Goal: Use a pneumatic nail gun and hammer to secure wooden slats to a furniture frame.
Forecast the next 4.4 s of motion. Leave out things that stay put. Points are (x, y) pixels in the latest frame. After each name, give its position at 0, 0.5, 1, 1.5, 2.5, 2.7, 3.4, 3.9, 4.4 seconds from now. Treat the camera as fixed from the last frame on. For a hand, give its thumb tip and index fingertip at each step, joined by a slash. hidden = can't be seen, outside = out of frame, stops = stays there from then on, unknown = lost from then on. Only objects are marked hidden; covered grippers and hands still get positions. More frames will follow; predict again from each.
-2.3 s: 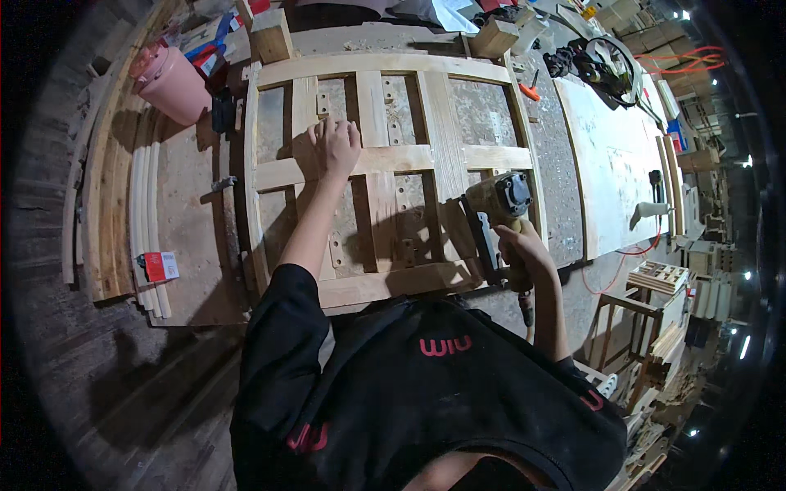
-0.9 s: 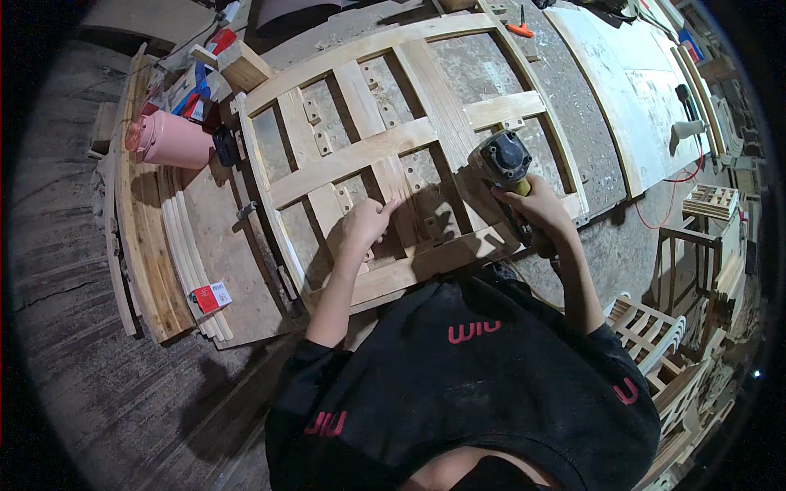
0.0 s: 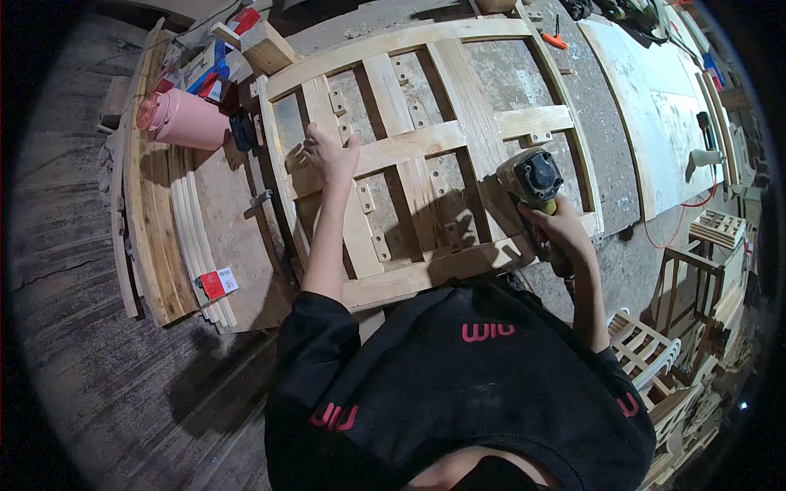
pneumatic nail gun: (534, 189) (542, 189) (529, 99) (331, 31) (331, 36) (333, 38) (386, 16) (393, 20) (405, 18)
left hand: (356, 137)/(314, 123) (347, 98)/(302, 102) (350, 94)/(315, 101) (356, 92)/(318, 98) (355, 93)/(313, 98) (356, 93)/(315, 98) (385, 97)/(327, 84) (372, 95)/(320, 84) (369, 102)/(320, 88)
right hand: (523, 208)/(533, 212) (532, 210)/(543, 199) (512, 121)/(527, 118) (349, 42)/(352, 30) (345, 48)/(344, 38) (349, 47)/(345, 36) (403, 26)/(405, 19) (409, 31)/(411, 22) (423, 31)/(415, 18)

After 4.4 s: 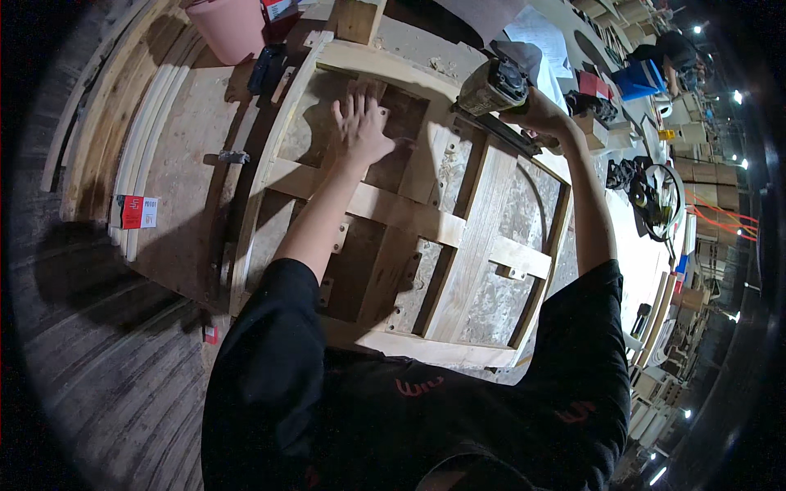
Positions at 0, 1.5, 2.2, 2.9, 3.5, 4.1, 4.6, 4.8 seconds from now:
pneumatic nail gun: (497, 95) (543, 131) (557, 141) (550, 174) (408, 160) (381, 154) (398, 161) (398, 161)
left hand: (401, 137)/(371, 89) (411, 145)/(383, 83) (409, 145)/(383, 83) (396, 115)/(364, 78) (360, 125)/(344, 125) (361, 124)/(346, 118) (366, 127)/(344, 109) (363, 124)/(342, 110)
right hand: (501, 119)/(503, 101) (547, 151)/(550, 128) (557, 160)/(563, 144) (551, 192)/(553, 181) (427, 195)/(426, 178) (393, 184)/(393, 165) (408, 193)/(409, 175) (411, 193)/(410, 175)

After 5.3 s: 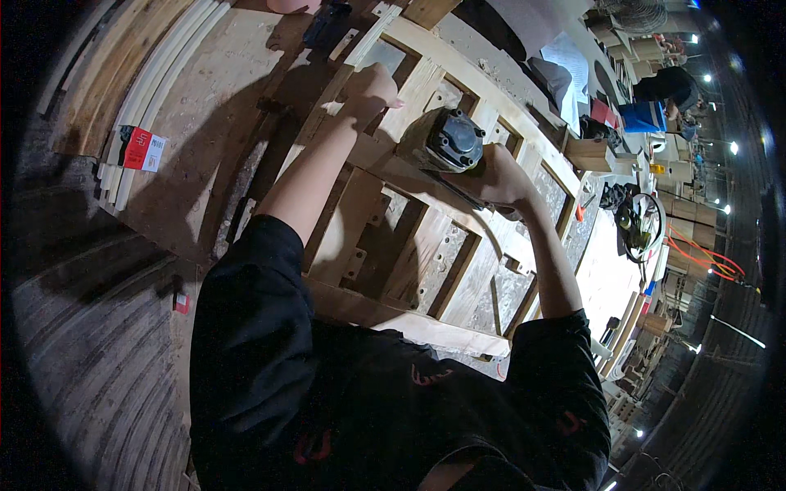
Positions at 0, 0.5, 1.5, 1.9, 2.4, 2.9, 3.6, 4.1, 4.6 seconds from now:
pneumatic nail gun: (447, 149) (472, 169) (491, 194) (500, 200) (502, 212) (432, 171) (416, 169) (407, 163) (431, 174)
left hand: (398, 105)/(378, 90) (396, 99)/(378, 88) (455, 146)/(449, 135) (455, 150)/(444, 139) (351, 205)/(324, 202) (342, 202)/(342, 191) (353, 193)/(349, 190) (350, 189)/(349, 187) (346, 196)/(345, 191)
right hand: (460, 182)/(457, 164) (476, 199)/(478, 183) (503, 223)/(510, 209) (510, 227)/(515, 214) (503, 237)/(506, 223) (438, 205)/(438, 188) (426, 202)/(426, 184) (423, 201)/(422, 180) (447, 212)/(444, 188)

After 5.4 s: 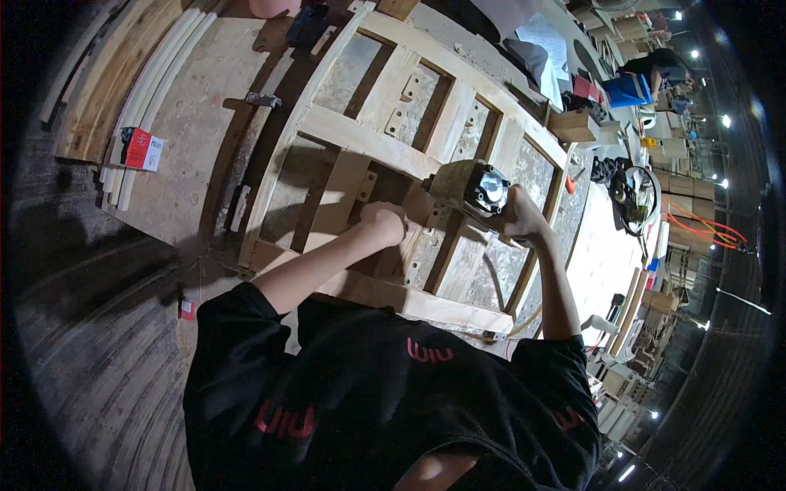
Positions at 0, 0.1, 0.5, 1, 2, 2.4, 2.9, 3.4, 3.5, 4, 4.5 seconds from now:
pneumatic nail gun: (474, 193) (473, 195) (468, 191) (478, 198) (645, 379) (575, 386) (485, 345) (494, 349) stops
left hand: (416, 226)/(393, 224) (420, 224)/(397, 224) (408, 226)/(391, 222) (398, 229)/(387, 223) (580, 353)/(644, 305) (461, 385)/(499, 365) (430, 368)/(461, 342) (426, 368)/(461, 333) (419, 368)/(450, 332) (408, 354)/(415, 339) (389, 355)/(403, 339)
right hand: (484, 221)/(492, 208) (485, 222)/(492, 210) (487, 220)/(490, 209) (490, 228)/(492, 215) (627, 416)/(611, 376) (585, 399)/(602, 357) (505, 340)/(492, 312) (522, 352)/(502, 337) (525, 353)/(508, 334) (526, 353)/(510, 330) (527, 354)/(516, 324)

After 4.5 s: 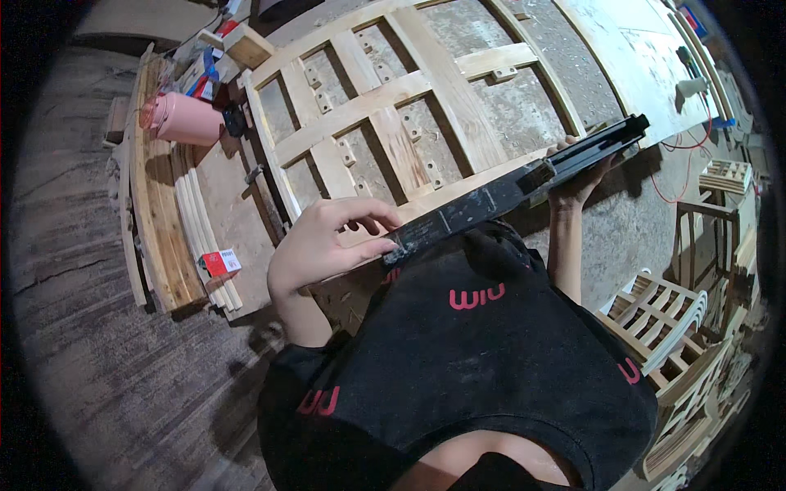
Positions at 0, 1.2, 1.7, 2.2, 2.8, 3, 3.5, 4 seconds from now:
pneumatic nail gun: (547, 178) (549, 165) (538, 168) (529, 167) (526, 161) (513, 148) (537, 158) (536, 156)
red and white staple box: (220, 263) (220, 263) (220, 263) (220, 263) (220, 263) (220, 263) (218, 266) (227, 226)
left hand: (388, 247)/(391, 225) (397, 231)/(391, 225) (391, 229)/(389, 223) (385, 226)/(381, 217) (384, 225)/(380, 214) (369, 227)/(366, 220) (211, 261)/(199, 273) (238, 227)/(217, 231)
right hand: (611, 156)/(575, 137) (625, 143)/(603, 136) (616, 144)/(595, 138) (607, 145)/(579, 153) (606, 142)/(577, 154) (590, 128)/(566, 124) (518, 71)/(499, 60) (540, 69)/(519, 53)

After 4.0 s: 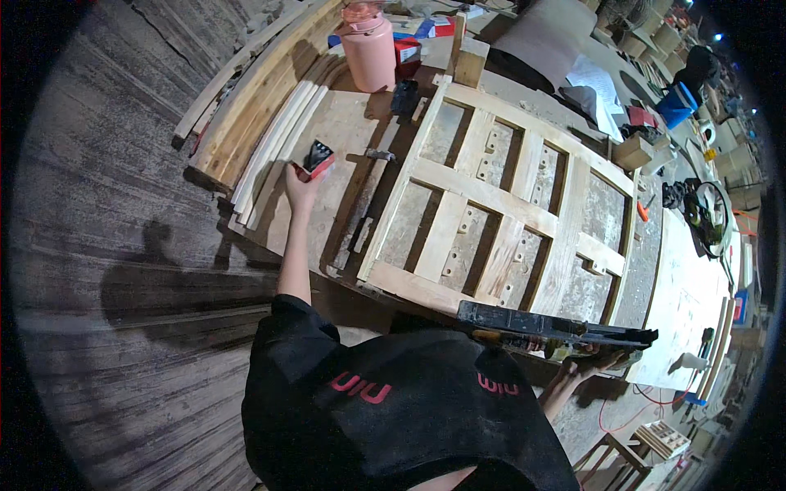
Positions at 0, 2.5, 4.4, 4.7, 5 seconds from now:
pneumatic nail gun: (571, 339) (557, 341) (562, 342) (579, 338) (587, 326)
red and white staple box: (316, 161) (347, 177) stops
left hand: (326, 173)/(306, 155) (330, 132)/(334, 125) (586, 314)/(591, 305) (490, 334)/(503, 307) (500, 316)/(510, 289)
right hand: (624, 292)/(622, 270) (611, 355)/(606, 336) (620, 353)/(610, 330) (623, 354)/(608, 334) (622, 344)/(602, 334)

